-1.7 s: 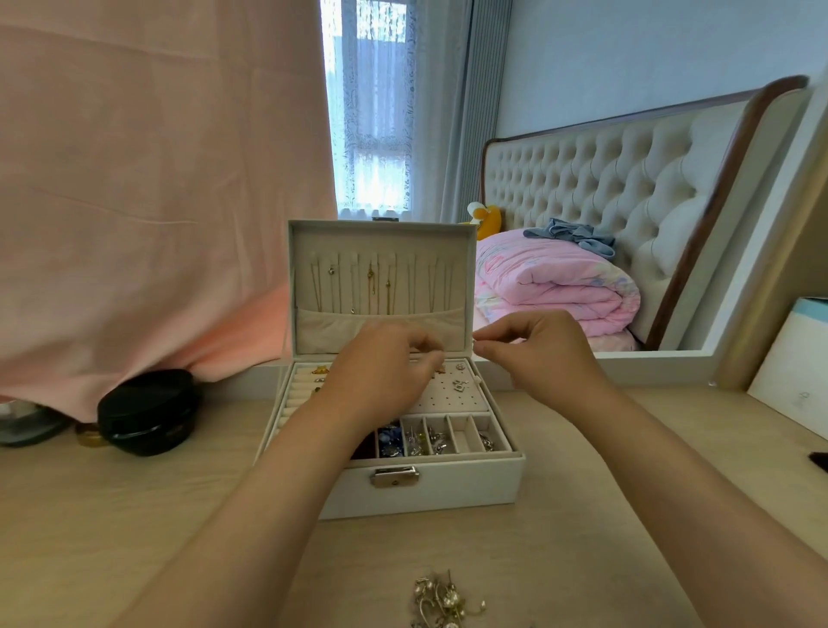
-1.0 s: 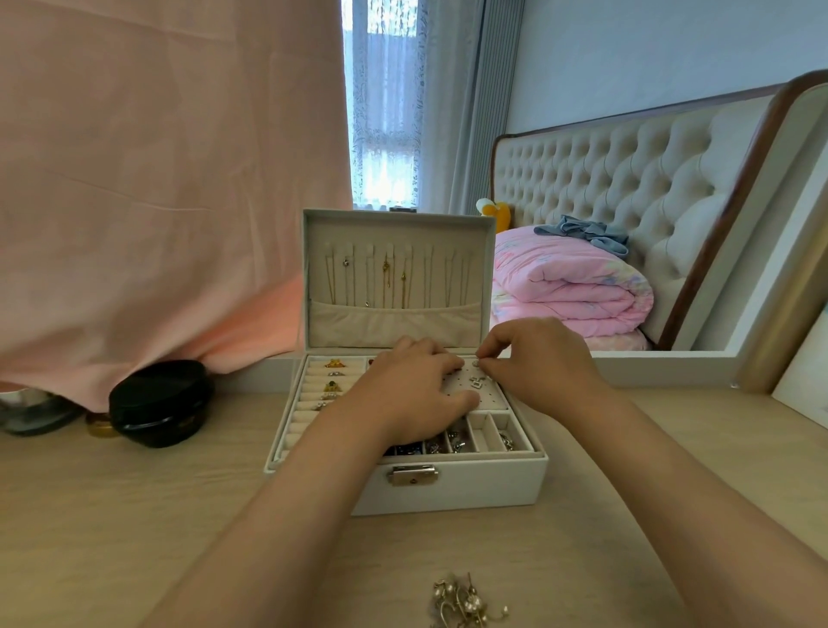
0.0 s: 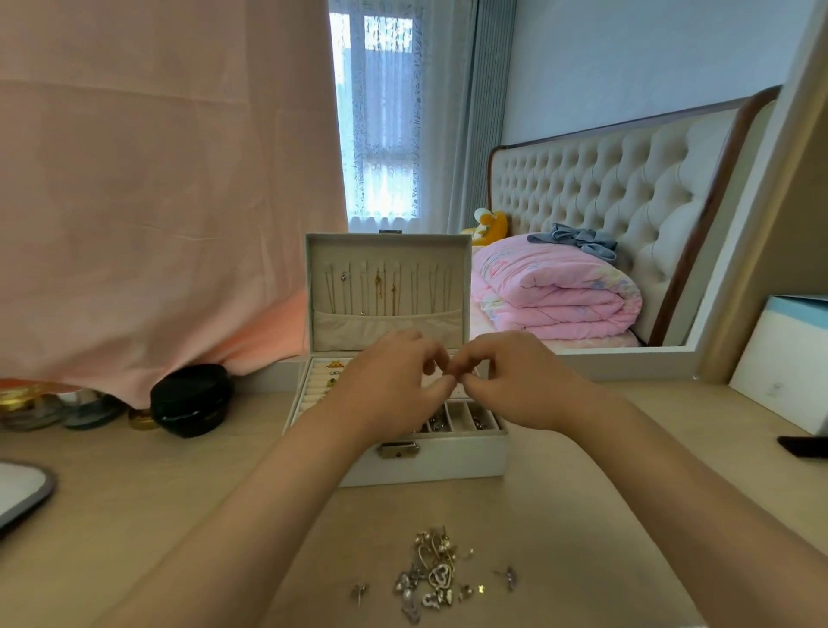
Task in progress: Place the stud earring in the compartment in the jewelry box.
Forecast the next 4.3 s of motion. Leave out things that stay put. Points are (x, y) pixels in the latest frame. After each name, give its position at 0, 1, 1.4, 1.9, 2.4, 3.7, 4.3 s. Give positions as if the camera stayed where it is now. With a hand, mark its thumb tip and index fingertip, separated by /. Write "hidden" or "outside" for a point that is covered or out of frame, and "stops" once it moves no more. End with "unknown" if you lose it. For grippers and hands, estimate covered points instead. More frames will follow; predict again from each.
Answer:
gold pearl earring: (444, 541) (457, 541) (455, 514) (484, 544) (481, 551) stops
large heart-shaped dangle earring: (426, 553) (426, 553) (449, 554) (428, 527) (418, 490) (481, 412) (480, 421)
left hand: (461, 372)/(453, 368) (430, 548)/(422, 548) (450, 559)/(448, 535) (426, 505)/(420, 519) (411, 466)/(408, 504) (471, 406)/(476, 411) (477, 424)/(480, 400)
right hand: (462, 375)/(440, 380) (464, 528)/(440, 528) (462, 497)/(440, 509) (485, 518)/(458, 548) (427, 503)/(425, 495) (486, 399)/(487, 406) (488, 402)/(486, 413)

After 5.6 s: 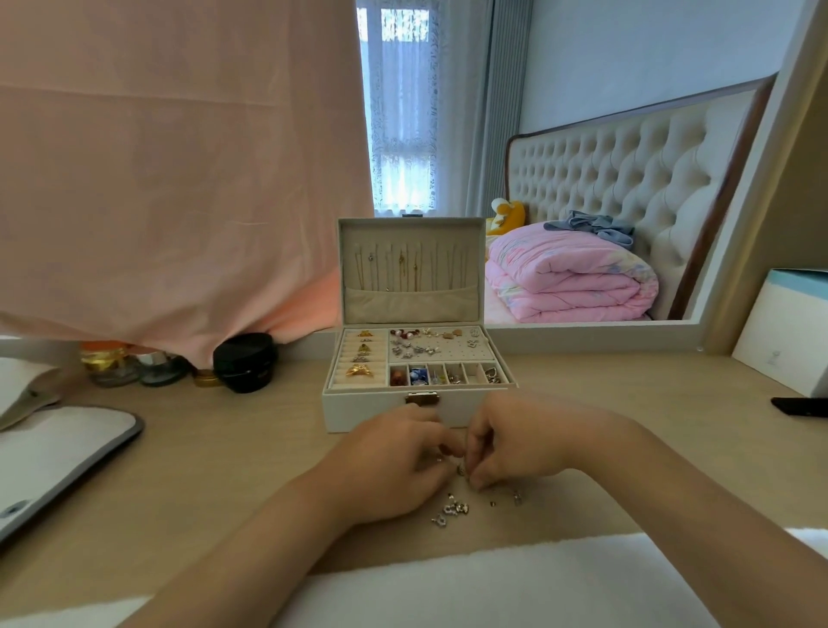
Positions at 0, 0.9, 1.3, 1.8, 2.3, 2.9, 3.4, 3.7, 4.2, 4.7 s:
gold pearl earring: (492, 477) (492, 477) (492, 477) (492, 477) (492, 477) (492, 477) (470, 461) (456, 418) (443, 397) (450, 338)
small heart-shaped earring: (466, 478) (450, 390) (496, 336) (496, 363) (489, 374) hidden hidden hidden hidden hidden
left hand: (458, 461)/(471, 450) (456, 410)/(453, 398) (492, 353)/(497, 357) (491, 378)/(485, 356) (488, 390)/(487, 357) (465, 440)/(464, 421) (469, 462)/(467, 449) (456, 436)/(452, 410) (446, 397)/(452, 393) (437, 333)/(449, 342)
right hand: (466, 484)/(462, 472) (455, 392)/(451, 384) (501, 338)/(502, 332) (496, 361)/(494, 357) (491, 369)/(483, 376) (486, 454)/(476, 444) (472, 461)/(464, 458) (456, 419)/(456, 417) (444, 387)/(450, 385) (452, 346)/(453, 337)

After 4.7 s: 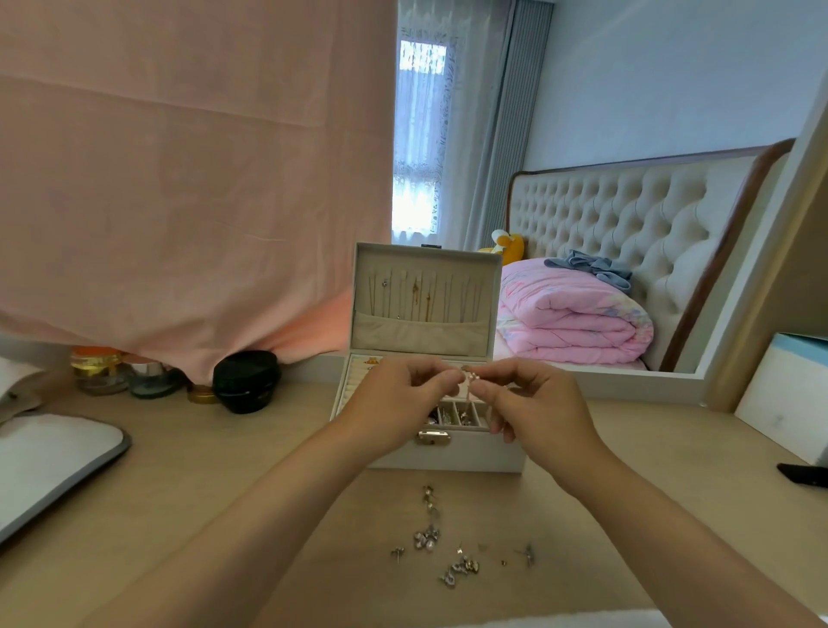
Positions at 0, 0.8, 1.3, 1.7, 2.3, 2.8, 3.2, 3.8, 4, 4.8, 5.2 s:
gold pearl earring: (468, 377) (464, 341) (440, 357) (439, 358) (440, 362) stops
small gold stud earring: (428, 491) (428, 491) (428, 491) (428, 491) (428, 491) (428, 491) (428, 491) (416, 489) (411, 473) (404, 467) (406, 451)
left hand: (457, 371)/(467, 382) (436, 363)/(452, 360) (428, 359)/(441, 350) (428, 366)/(443, 347) (431, 364)/(443, 348) (425, 366)/(429, 369) (411, 486)/(420, 473) (418, 493)/(417, 462) (414, 488)/(407, 458) (397, 470)/(408, 449) (405, 455)/(414, 452)
right hand: (470, 386)/(472, 376) (463, 328)/(465, 326) (447, 351)/(443, 351) (447, 354)/(441, 357) (446, 358)/(442, 358) (430, 375)/(423, 376) (436, 476)/(408, 467) (418, 489)/(403, 459) (414, 477)/(402, 452) (404, 477)/(405, 478) (411, 447)/(411, 462)

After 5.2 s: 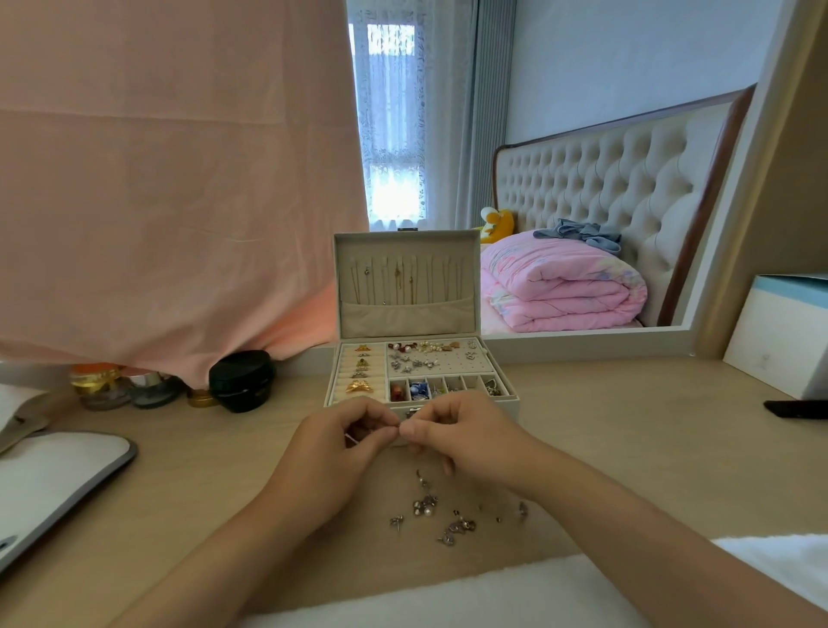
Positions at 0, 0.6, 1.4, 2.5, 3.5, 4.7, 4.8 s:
small gold stud earring: (399, 429) (469, 344) (472, 391) hidden hidden hidden hidden
gold pearl stud earring: (423, 482) (423, 482) (423, 482) (407, 474) (407, 463) (457, 344) (457, 342)
left hand: (397, 431)/(404, 428) (465, 340)/(466, 331) (468, 387)/(465, 377) (404, 480)/(410, 466) (405, 463)/(411, 457) (457, 346)/(454, 341) (457, 343)/(454, 336)
right hand: (401, 423)/(403, 438) (475, 348)/(472, 344) (473, 382)/(466, 386) (420, 482)/(409, 479) (475, 378)/(468, 381) (474, 378)/(466, 375) (475, 362)/(463, 359)

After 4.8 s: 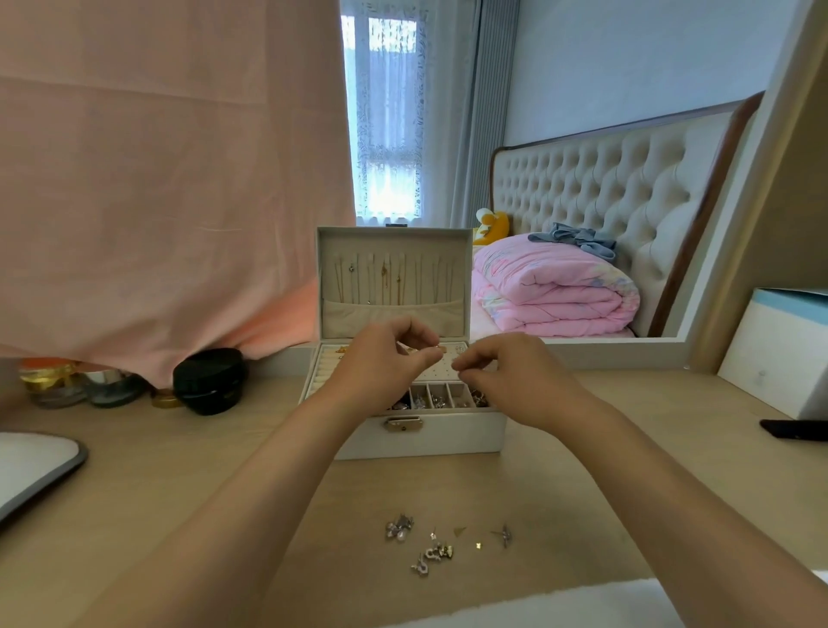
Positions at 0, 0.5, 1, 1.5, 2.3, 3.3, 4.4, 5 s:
gold pearl stud earring: (442, 348) (447, 359) (442, 338) (415, 308) (398, 348) (395, 353) hidden hidden
left hand: (443, 349)/(440, 342) (444, 358)/(437, 353) (439, 346)/(446, 332) (408, 305)/(413, 304) (387, 367)/(393, 341) (387, 369)/(393, 346) (394, 529)/(398, 504) (394, 522)/(392, 518)
right hand: (461, 370)/(449, 366) (440, 361)/(439, 352) (445, 338)/(441, 331) (415, 311)/(415, 303) (397, 343)/(401, 344) (399, 352)/(391, 355) (410, 513)/(396, 501) (401, 518)/(399, 506)

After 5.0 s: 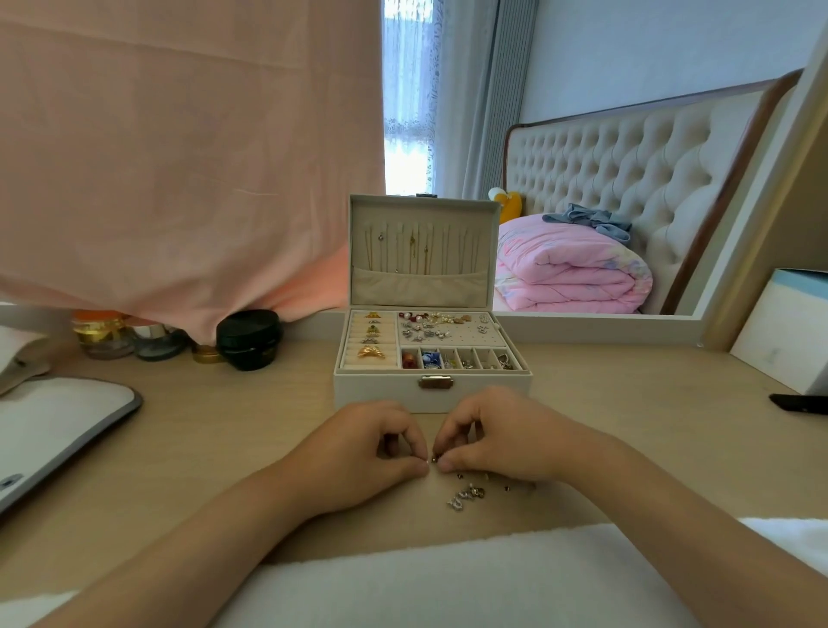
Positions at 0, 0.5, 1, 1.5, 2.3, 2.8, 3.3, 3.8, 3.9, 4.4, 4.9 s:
silver crystal stud earring: (435, 460) (434, 443) (428, 394) (426, 397) (446, 268) (439, 318) (437, 322) (438, 324) (438, 324) (438, 324) hidden
silver crystal stud earring: (424, 462) (425, 443) (423, 406) (421, 399) (442, 265) (431, 280) (431, 279) (443, 274) (441, 273) (445, 276) (452, 331)
left hand: (430, 466)/(428, 462) (430, 447)/(437, 429) (428, 408)/(426, 409) (420, 403)/(426, 387) (443, 262)/(445, 267) (431, 276)/(428, 280) (429, 274)/(427, 279) (438, 269)/(441, 275) (438, 273)/(442, 276) (441, 276)/(446, 282) (431, 325)/(454, 322)
right hand: (436, 463)/(433, 453) (431, 433)/(434, 441) (427, 388)/(424, 399) (428, 398)/(423, 388) (448, 275)/(443, 258) (436, 318)/(441, 317) (439, 317)/(434, 321) (447, 280)/(441, 273) (448, 277)/(439, 272) (446, 280)/(444, 271) (454, 332)/(454, 331)

